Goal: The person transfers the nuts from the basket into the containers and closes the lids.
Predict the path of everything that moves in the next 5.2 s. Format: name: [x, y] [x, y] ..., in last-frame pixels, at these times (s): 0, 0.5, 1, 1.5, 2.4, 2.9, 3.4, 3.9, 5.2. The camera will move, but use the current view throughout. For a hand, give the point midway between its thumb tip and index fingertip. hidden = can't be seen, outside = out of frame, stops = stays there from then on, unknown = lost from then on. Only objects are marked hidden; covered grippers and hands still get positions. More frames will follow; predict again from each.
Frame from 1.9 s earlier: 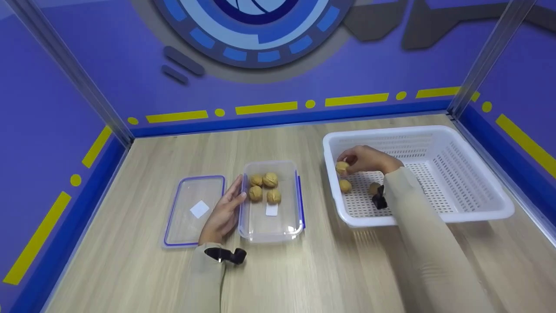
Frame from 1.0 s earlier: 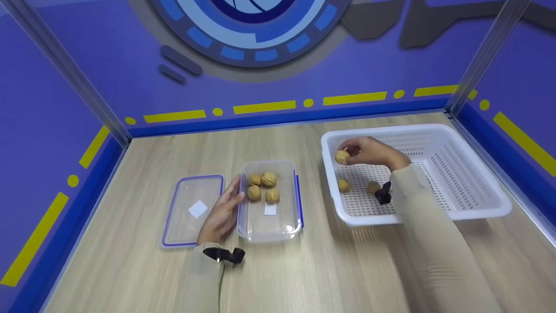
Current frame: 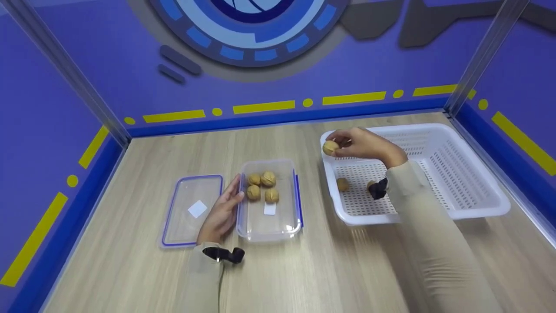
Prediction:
walnut: [330, 148] [318, 147] [301, 151] [281, 157] [263, 175] [259, 186] [256, 193] [255, 202] [258, 208]
right hand: [333, 153] [319, 153] [304, 156] [286, 162] [267, 178] [264, 190] [262, 197] [261, 205] [262, 210]

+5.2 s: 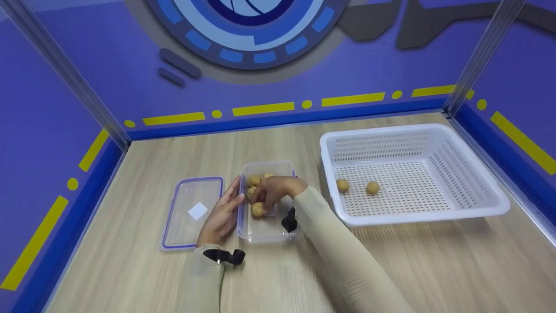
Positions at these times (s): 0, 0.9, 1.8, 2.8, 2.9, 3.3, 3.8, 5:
right hand: [262, 211] [267, 201] [281, 179] [318, 162] [322, 161] [338, 163] [346, 172] [347, 188]

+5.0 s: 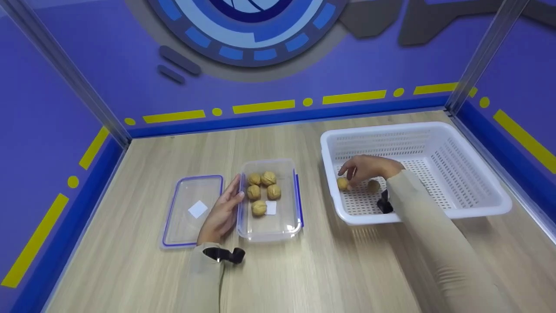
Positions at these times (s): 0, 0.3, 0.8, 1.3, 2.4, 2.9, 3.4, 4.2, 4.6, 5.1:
walnut: [343, 183] [343, 183] [344, 183] [343, 180] [340, 155] [327, 152] [308, 154] [277, 171] [267, 171] [261, 176]
right hand: [347, 186] [347, 188] [347, 190] [346, 186] [343, 162] [331, 159] [313, 161] [282, 176] [273, 177] [266, 180]

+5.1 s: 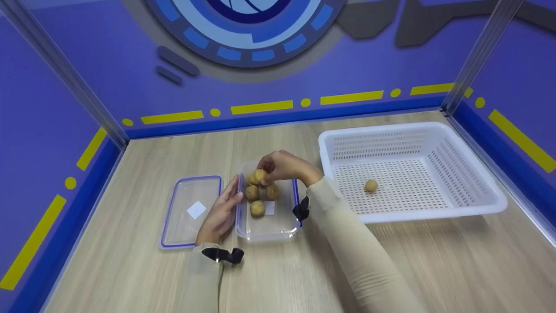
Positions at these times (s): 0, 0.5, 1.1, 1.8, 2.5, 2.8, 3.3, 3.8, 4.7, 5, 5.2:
walnut: [260, 176] [259, 180] [261, 186] [262, 194] stops
right hand: [265, 180] [262, 185] [265, 189] [268, 196] [268, 198] [268, 195] [268, 185] [276, 175] [304, 162] [320, 159] [335, 160]

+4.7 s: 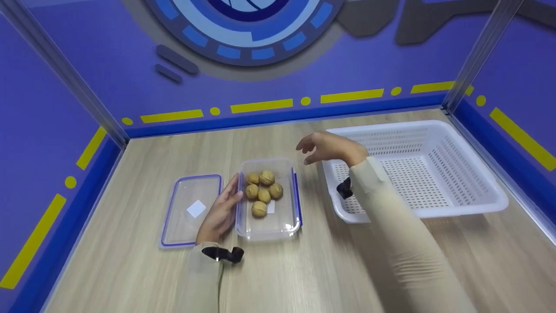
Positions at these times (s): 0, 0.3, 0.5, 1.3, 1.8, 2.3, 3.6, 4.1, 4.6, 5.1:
walnut: [371, 185] [371, 185] [371, 185] [371, 185] [371, 185] [369, 185] [358, 166] [352, 158] [337, 149] [320, 148]
right hand: [304, 161] [320, 157] [335, 159] [363, 180] [371, 189] [374, 192] [361, 174] [354, 165] [340, 157] [323, 155]

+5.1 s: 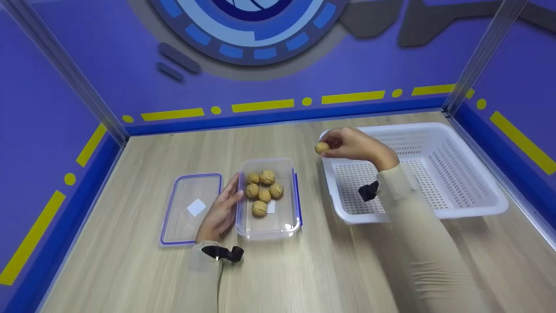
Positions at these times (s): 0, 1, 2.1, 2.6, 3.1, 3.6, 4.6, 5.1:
walnut: [321, 148] [275, 166] [262, 175] [261, 180] [263, 184] stops
right hand: [324, 155] [279, 172] [265, 179] [265, 185] [270, 187] [270, 187] [267, 174] [268, 149]

